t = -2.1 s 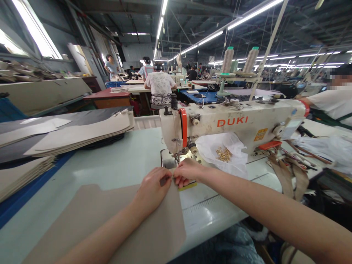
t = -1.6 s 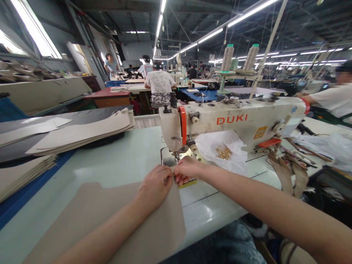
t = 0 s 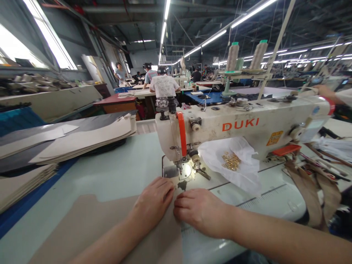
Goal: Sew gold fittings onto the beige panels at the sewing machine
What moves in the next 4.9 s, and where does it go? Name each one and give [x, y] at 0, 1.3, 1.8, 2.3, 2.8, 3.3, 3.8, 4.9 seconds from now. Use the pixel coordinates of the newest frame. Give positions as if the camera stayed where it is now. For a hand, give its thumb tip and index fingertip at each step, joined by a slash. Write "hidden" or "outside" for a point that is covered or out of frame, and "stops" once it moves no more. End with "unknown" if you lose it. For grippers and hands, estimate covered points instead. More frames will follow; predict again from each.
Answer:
beige fabric panel: [113, 235] [116, 229] [114, 231] [112, 236] [114, 231] [128, 211] [130, 205] [127, 213]
left hand: [173, 188]/[174, 195] [175, 187]/[176, 194] [175, 188]/[176, 194] [173, 190]/[178, 194] [175, 186]/[180, 189] [179, 174]/[182, 177] [180, 171]/[182, 174] [177, 176]/[181, 179]
right hand: [178, 220]/[180, 220] [177, 221]/[179, 219] [177, 219]/[179, 217] [178, 206]/[178, 205] [180, 202]/[181, 201] [184, 187]/[184, 187] [185, 184]/[183, 184] [182, 191]/[181, 189]

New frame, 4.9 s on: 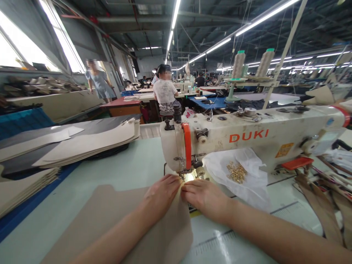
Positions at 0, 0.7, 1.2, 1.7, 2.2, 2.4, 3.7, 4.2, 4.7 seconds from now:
beige fabric panel: [127, 226] [127, 222] [134, 217] [130, 219] [104, 258] [106, 259] [91, 145] [96, 142] [96, 142]
left hand: [180, 186]/[184, 189] [181, 186]/[184, 189] [181, 183]/[184, 183] [181, 182]/[184, 185] [169, 201]/[174, 200] [168, 201]/[174, 198] [104, 148]/[106, 144] unknown
right hand: [185, 203]/[184, 200] [185, 199]/[185, 199] [185, 197]/[185, 197] [185, 197]/[184, 197] [177, 225]/[177, 224] [178, 225]/[176, 224] [182, 219]/[174, 218] [182, 223]/[173, 223] [182, 224]/[173, 227]

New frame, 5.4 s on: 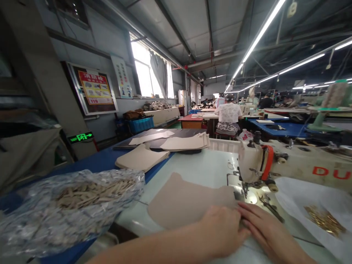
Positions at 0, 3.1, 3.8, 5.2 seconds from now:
beige fabric panel: [190, 202] [219, 191] [214, 189] [202, 190]
small gold ring fitting: hidden hidden [291, 198] [235, 192]
left hand: [246, 232]/[240, 224] [220, 182]/[220, 181] [229, 184]/[230, 188] [234, 194]/[232, 200]
right hand: [244, 223]/[234, 211] [313, 199]/[309, 201] [290, 197]/[286, 196] [236, 192]/[234, 195]

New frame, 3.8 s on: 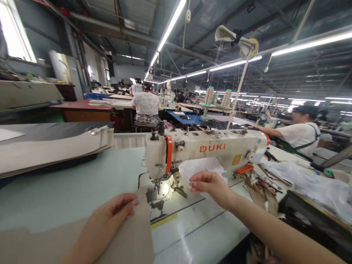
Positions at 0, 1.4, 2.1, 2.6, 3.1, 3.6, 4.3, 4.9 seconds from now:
beige fabric panel: [88, 242] outside stops
small gold ring fitting: [191, 183] [143, 207] [143, 209] [143, 211] [143, 213] [143, 211] [141, 216] [140, 220]
small beige fabric tab: hidden [139, 211] [141, 212] [141, 214] [142, 217] [140, 215] [139, 222] [140, 223]
left hand: [134, 201]/[137, 203] [140, 211]/[138, 220] [139, 211]/[137, 221] [143, 215]/[142, 224] [145, 210]/[139, 216] [143, 205]/[144, 208] [142, 222]/[139, 219] [137, 222]/[136, 221]
right hand: [190, 184]/[188, 183] [143, 207]/[141, 212] [148, 211]/[141, 215] [148, 215]/[146, 222] [146, 213]/[139, 224] [141, 216]/[149, 213] [141, 218]/[146, 216] [138, 231]/[144, 223]

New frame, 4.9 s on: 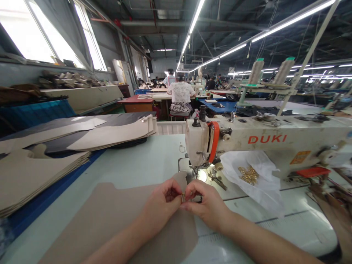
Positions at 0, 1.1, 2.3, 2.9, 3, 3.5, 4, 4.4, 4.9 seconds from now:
beige fabric panel: [125, 223] [125, 223] [125, 223] [125, 243] [127, 246] [133, 249] [130, 250] [131, 244] [135, 235]
small beige fabric tab: [183, 200] [186, 194] [190, 194] [187, 190] [187, 191] [190, 189] [190, 190] [190, 189] hidden
left hand: [180, 198]/[180, 197] [186, 193]/[185, 195] [180, 193]/[186, 183] [181, 206]/[183, 182] [180, 207]/[183, 184] [188, 193]/[190, 199] stops
right hand: [182, 206]/[187, 201] [188, 194]/[189, 197] [194, 195]/[193, 199] [185, 194]/[190, 195] [185, 194]/[189, 195] unknown

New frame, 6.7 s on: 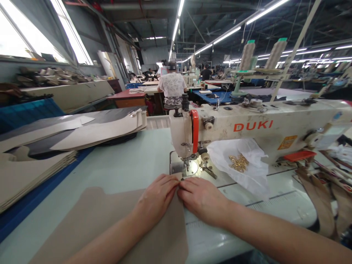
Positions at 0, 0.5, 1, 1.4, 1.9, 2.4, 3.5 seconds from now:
beige fabric panel: [118, 229] [126, 215] [138, 197] [139, 195] [139, 201] [138, 206] [137, 200]
left hand: [176, 186]/[182, 187] [182, 180]/[187, 181] [186, 169]/[189, 171] stops
right hand: [181, 200]/[180, 198] [186, 192]/[186, 191] [189, 181]/[188, 180] [189, 179]/[187, 178] [189, 182]/[189, 180] [189, 185]/[188, 185] [189, 182]/[187, 181]

